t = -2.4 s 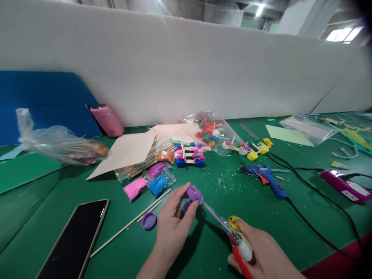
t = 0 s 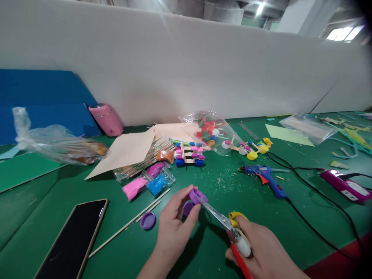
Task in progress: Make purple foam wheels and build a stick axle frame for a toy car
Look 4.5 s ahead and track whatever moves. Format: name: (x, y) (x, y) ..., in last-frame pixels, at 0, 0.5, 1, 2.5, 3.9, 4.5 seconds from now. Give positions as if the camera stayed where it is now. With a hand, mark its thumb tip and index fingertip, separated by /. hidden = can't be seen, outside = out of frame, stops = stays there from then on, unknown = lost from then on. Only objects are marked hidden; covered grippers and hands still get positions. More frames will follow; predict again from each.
scissors with red and yellow handles: (232, 232) (238, 211) (230, 225) (234, 209) (229, 222) (232, 223)
purple cap wheel: (198, 197) (192, 194) stops
right hand: (230, 250)/(237, 243) (231, 224)/(240, 225) (227, 244)/(235, 233) (226, 220)/(233, 222) (227, 240)/(236, 231) (227, 240)/(236, 231)

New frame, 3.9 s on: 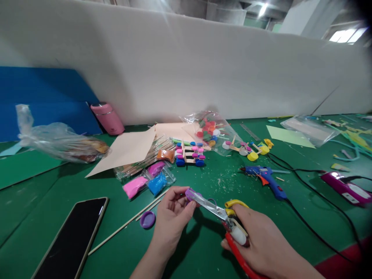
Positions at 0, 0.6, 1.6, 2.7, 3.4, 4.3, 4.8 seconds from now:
scissors with red and yellow handles: (228, 222) (232, 224) (226, 210) (233, 224) (234, 225) (227, 179) (220, 185)
purple cap wheel: (191, 195) (191, 196) (191, 196) (193, 195) (193, 195) (200, 204) (202, 206)
left hand: (197, 201)/(190, 190) (196, 202)/(189, 192) (196, 201)/(189, 191) (196, 203)/(190, 190) (196, 203)/(189, 191) (200, 210)/(200, 198) (205, 214)/(202, 200)
right hand: (227, 240)/(236, 231) (226, 240)/(236, 231) (218, 224)/(228, 222) (232, 242)/(241, 234) (231, 242)/(240, 234) (210, 195)/(214, 191) (203, 198)/(208, 192)

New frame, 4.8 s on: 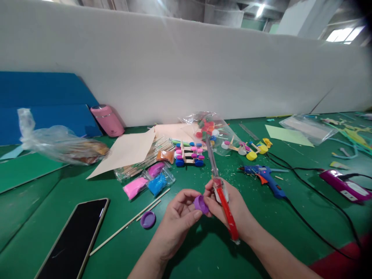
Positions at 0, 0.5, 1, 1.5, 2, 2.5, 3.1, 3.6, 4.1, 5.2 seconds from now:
scissors with red and yellow handles: (218, 184) (222, 210) (225, 217) (227, 217) (229, 217) (230, 213) (217, 179) (222, 185) (219, 187) (218, 195)
purple cap wheel: (201, 205) (185, 192) (189, 194) (191, 195) (192, 197) (192, 197) (196, 201) (195, 198) (194, 198) (207, 217)
left hand: (203, 213)/(201, 199) (186, 196)/(185, 185) (190, 199)/(189, 186) (192, 201)/(190, 187) (191, 201)/(192, 189) (189, 198)/(194, 191) (195, 203)/(198, 194) (198, 204)/(194, 192) (200, 207)/(193, 193) (206, 223)/(210, 216)
right hand: (202, 197)/(207, 191) (218, 228)/(224, 216) (223, 234)/(227, 220) (225, 233)/(230, 222) (225, 233)/(234, 227) (223, 225)/(231, 223) (201, 193)/(207, 191) (202, 199)/(205, 195) (199, 199)/(204, 193) (217, 198)/(216, 193)

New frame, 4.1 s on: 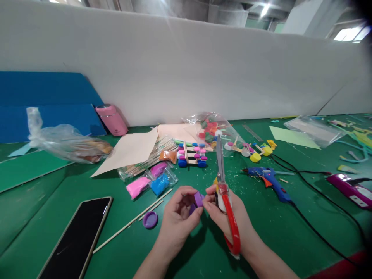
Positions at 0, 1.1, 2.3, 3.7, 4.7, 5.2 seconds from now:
scissors with red and yellow handles: (223, 189) (222, 196) hidden (219, 190) (202, 200) (220, 196)
purple cap wheel: (198, 200) (211, 219) (200, 204) stops
purple cap wheel: (150, 220) (150, 220) (153, 220) (198, 198) (177, 193) (182, 194)
left hand: (203, 208)/(197, 194) (209, 225)/(213, 218) (158, 222)/(158, 212) (197, 203)/(198, 194) (179, 191)/(178, 190) (183, 193)/(183, 190)
right hand: (202, 200)/(207, 194) (220, 200)/(220, 195) unknown

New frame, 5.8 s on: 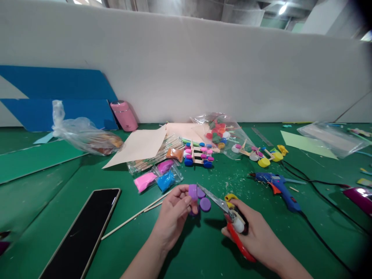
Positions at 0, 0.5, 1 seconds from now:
scissors with red and yellow handles: (230, 214) (218, 210) (219, 208)
purple cap wheel: (193, 192) (206, 206) (195, 198)
left hand: (194, 195)/(196, 191) (208, 213)/(208, 207) (196, 197)/(197, 196)
right hand: (223, 229)/(226, 215) (204, 222)/(210, 199) (211, 222)/(215, 204)

